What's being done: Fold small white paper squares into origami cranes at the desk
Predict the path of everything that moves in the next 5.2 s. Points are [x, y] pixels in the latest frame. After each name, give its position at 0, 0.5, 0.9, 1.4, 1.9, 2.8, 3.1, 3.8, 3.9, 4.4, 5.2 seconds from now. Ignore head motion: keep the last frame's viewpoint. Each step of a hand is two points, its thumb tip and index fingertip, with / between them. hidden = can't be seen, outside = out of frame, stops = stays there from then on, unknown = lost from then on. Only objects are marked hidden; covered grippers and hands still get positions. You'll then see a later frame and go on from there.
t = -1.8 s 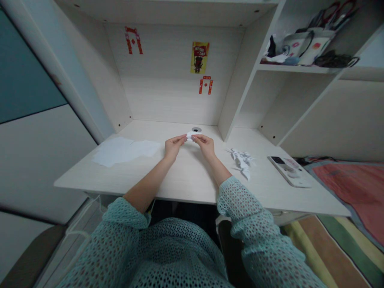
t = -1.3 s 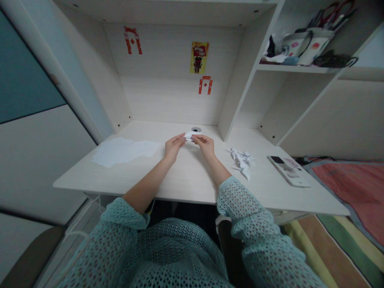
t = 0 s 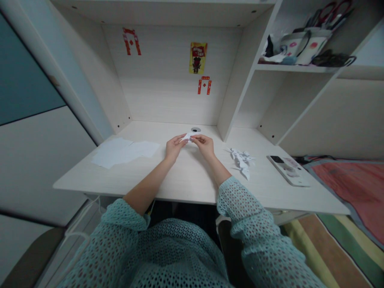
partly folded white origami paper: [188, 137] [189, 138] [192, 138] [192, 139] [192, 138] [194, 138] [191, 144] [186, 139] stops
left hand: [189, 140]/[186, 135] [189, 141]/[187, 136] [189, 141]/[187, 136] [191, 144]/[188, 142] [189, 145]/[188, 142] [192, 148]/[191, 145] [191, 144]/[190, 146] [187, 140]/[178, 133] [188, 141]/[182, 133] [187, 140]/[187, 138] [187, 140]/[187, 140]
right hand: [192, 139]/[192, 138] [192, 139]/[192, 138] [193, 139]/[200, 141] [192, 141]/[199, 139] [192, 140]/[199, 136] [196, 139]/[203, 133] [193, 141]/[192, 140] stops

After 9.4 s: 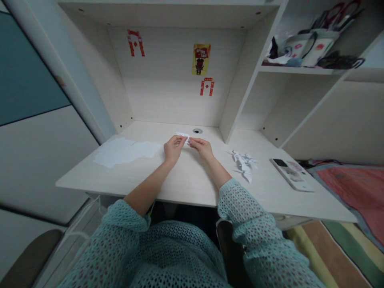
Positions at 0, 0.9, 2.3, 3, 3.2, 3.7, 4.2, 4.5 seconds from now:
left hand: [187, 139]/[185, 139] [185, 140]/[184, 138] [183, 140]/[177, 142] [181, 140]/[176, 141] [183, 140]/[178, 141] [182, 139]/[176, 141] [182, 138]/[175, 133] [184, 140]/[185, 138]
right hand: [190, 141]/[189, 139] [191, 141]/[190, 139] [188, 144]/[191, 142] [189, 143]/[188, 140] [189, 141]/[188, 145] [188, 144]/[188, 147] [191, 143]/[190, 142] [190, 144]/[188, 142]

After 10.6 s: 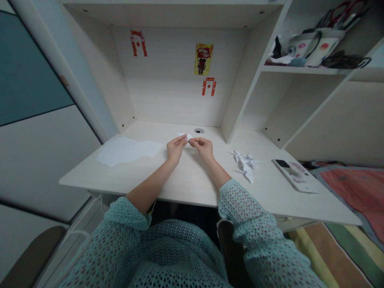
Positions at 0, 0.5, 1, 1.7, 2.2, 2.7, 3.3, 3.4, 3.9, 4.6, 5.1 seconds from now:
left hand: [186, 138]/[186, 135] [185, 138]/[185, 136] [189, 140]/[186, 140] [188, 140]/[187, 143] [186, 140]/[187, 143] [184, 138]/[185, 142] [182, 141]/[184, 144] [183, 143]/[184, 145] [184, 136]/[183, 134] [187, 138]/[188, 138] [189, 141]/[189, 140]
right hand: [191, 141]/[190, 141] [191, 142]/[196, 143] [192, 141]/[199, 143] [190, 143]/[194, 139] [189, 144]/[194, 138] [189, 143]/[193, 141] [192, 143]/[193, 138] [192, 145]/[190, 141] [192, 142]/[191, 136] [191, 142]/[190, 138] [194, 140]/[193, 141]

